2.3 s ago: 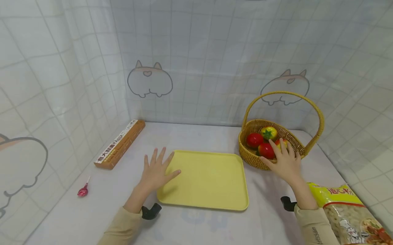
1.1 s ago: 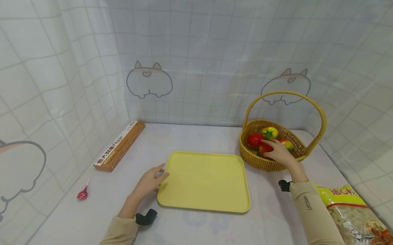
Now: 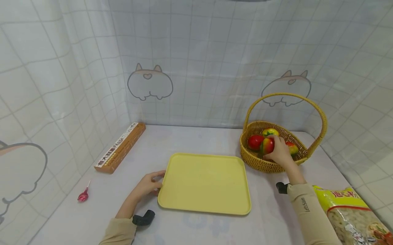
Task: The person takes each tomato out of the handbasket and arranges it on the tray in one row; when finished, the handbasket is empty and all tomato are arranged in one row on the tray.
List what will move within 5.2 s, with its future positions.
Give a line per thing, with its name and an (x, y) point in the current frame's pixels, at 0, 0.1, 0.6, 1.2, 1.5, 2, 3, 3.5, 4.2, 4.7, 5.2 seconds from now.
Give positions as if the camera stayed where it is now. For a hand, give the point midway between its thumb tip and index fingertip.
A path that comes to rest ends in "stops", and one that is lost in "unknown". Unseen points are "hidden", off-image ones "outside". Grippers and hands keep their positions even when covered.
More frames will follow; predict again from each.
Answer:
red and yellow tomato: (268, 146) (268, 144) (268, 140) (262, 141) (256, 142) (245, 142) (212, 148) (197, 151) (182, 158) (178, 161) (177, 164)
right hand: (262, 147) (263, 145) (263, 139) (257, 140) (252, 141) (240, 142) (206, 148) (191, 151) (175, 157) (169, 161) (168, 165)

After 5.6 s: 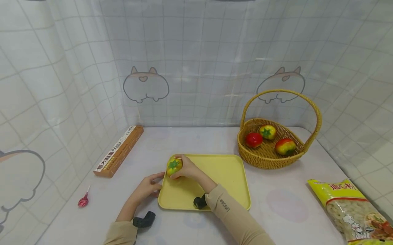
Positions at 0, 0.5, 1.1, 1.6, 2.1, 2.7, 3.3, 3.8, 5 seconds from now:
right hand: (166, 168) (166, 167) (169, 164) (174, 161) (183, 158) (193, 154) (209, 146) (218, 143) (241, 137)

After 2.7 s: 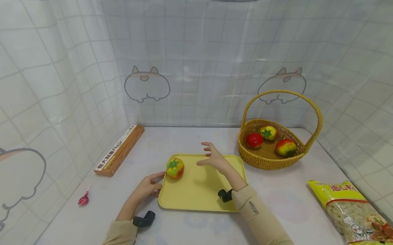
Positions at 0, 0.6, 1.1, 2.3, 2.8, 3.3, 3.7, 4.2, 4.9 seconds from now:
right hand: (194, 154) (210, 146) (219, 143) (241, 137) (257, 134) (268, 134) (274, 134) (280, 135) (277, 138)

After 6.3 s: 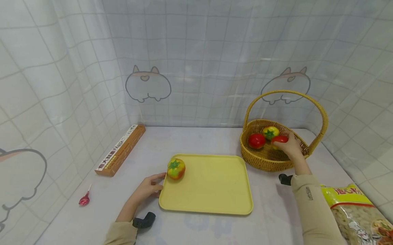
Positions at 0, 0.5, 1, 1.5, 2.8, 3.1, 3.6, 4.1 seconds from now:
red and yellow tomato: (280, 142) (276, 134) (265, 133) (256, 132) (228, 144) (219, 148) (207, 153) (201, 158)
right hand: (276, 138) (271, 127) (261, 128) (254, 129) (222, 141) (213, 145) (201, 150) (193, 155)

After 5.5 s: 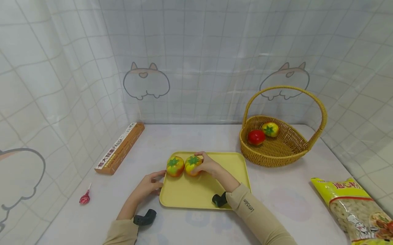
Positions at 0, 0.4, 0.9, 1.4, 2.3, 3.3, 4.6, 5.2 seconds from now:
right hand: (187, 164) (189, 162) (200, 153) (215, 143) (240, 129) (252, 127) (250, 134) (254, 133)

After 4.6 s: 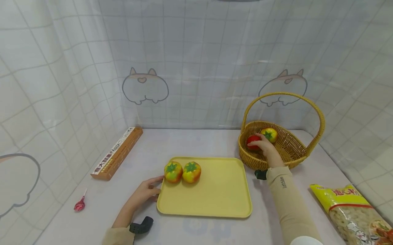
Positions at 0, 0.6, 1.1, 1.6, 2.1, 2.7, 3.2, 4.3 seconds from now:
red and yellow tomato: (255, 142) (256, 141) (257, 137) (257, 133) (251, 130) (243, 131) (239, 132) (225, 148)
right hand: (249, 139) (253, 138) (254, 133) (256, 128) (251, 128) (239, 129) (235, 132) (221, 146)

